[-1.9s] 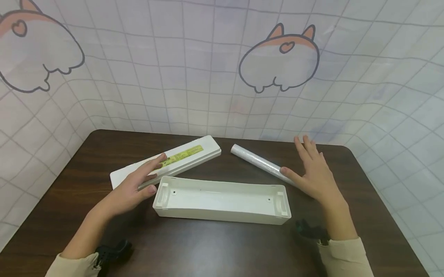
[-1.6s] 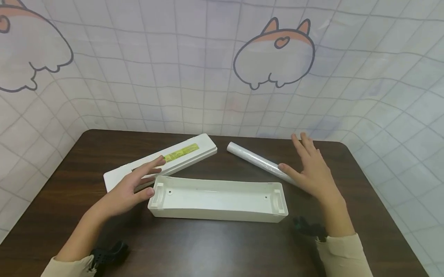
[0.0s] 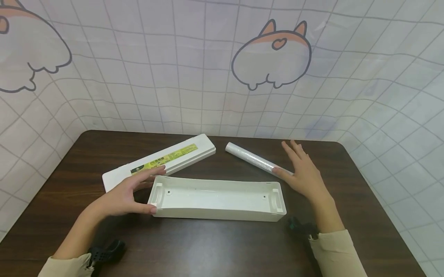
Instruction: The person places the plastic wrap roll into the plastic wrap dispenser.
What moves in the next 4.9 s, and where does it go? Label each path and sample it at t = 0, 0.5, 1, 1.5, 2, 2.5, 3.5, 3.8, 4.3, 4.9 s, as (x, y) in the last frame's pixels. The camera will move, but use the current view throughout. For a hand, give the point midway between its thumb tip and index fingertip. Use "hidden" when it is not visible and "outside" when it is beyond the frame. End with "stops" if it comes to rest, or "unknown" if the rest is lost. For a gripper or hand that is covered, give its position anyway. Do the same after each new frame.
right hand: (275, 155) (273, 157) (271, 162) (271, 166) (273, 168) (273, 168) (274, 166) (274, 165) stops

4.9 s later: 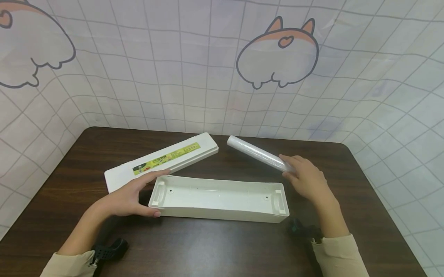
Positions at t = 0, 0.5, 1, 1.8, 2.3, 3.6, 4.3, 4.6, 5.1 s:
clear plastic wrap roll: (266, 158) (265, 157) (264, 157) (262, 158) (259, 159) (251, 165) (244, 165) (242, 166) (236, 170)
right hand: (280, 163) (279, 162) (277, 162) (273, 162) (271, 162) (262, 167) (254, 167) (252, 168) (247, 171)

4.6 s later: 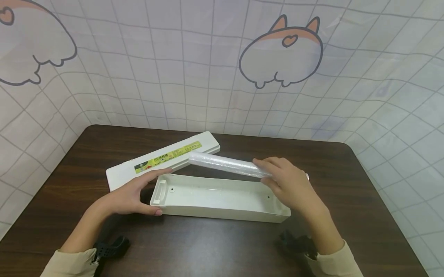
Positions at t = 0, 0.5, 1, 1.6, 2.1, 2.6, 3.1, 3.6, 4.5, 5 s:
clear plastic wrap roll: (246, 168) (240, 172) (237, 178) (232, 184) (228, 189) (225, 194) (224, 196) stops
right hand: (256, 169) (251, 172) (247, 178) (242, 183) (239, 187) (236, 191) (235, 192) (233, 195) stops

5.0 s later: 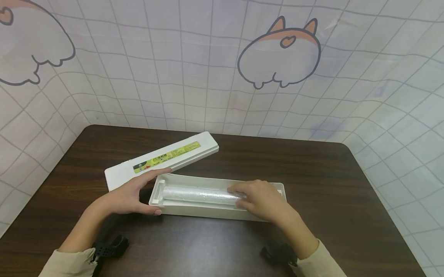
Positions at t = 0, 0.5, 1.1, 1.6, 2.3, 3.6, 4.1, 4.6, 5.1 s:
left hand: (168, 187) (168, 187) (169, 187) (168, 188) (168, 189) (150, 166) (146, 169) (143, 171) (141, 174)
right hand: (231, 195) (232, 193) (234, 192) (249, 185) (274, 190) (273, 199) (273, 199) (272, 199) (276, 197)

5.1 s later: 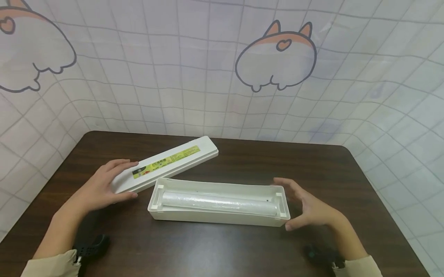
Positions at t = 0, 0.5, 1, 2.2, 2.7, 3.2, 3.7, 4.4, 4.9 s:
white dispenser lid with yellow label: (166, 162) (166, 162) (166, 162) (166, 162) (166, 162) (167, 161) (169, 157) (172, 153) (176, 151)
left hand: (141, 178) (139, 177) (140, 180) (147, 183) (147, 180) (146, 179) (146, 176) (147, 173) (149, 172)

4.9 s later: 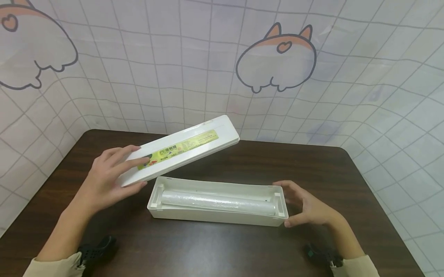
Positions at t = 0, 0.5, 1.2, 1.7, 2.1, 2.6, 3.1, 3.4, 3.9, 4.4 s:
white dispenser lid with yellow label: (176, 150) (180, 151) (184, 151) (188, 153) (191, 155) (197, 161) (203, 164) (206, 168) (211, 173) (215, 179)
left hand: (150, 171) (152, 172) (153, 173) (155, 175) (158, 176) (164, 180) (167, 183) (171, 186) (175, 189) (178, 193)

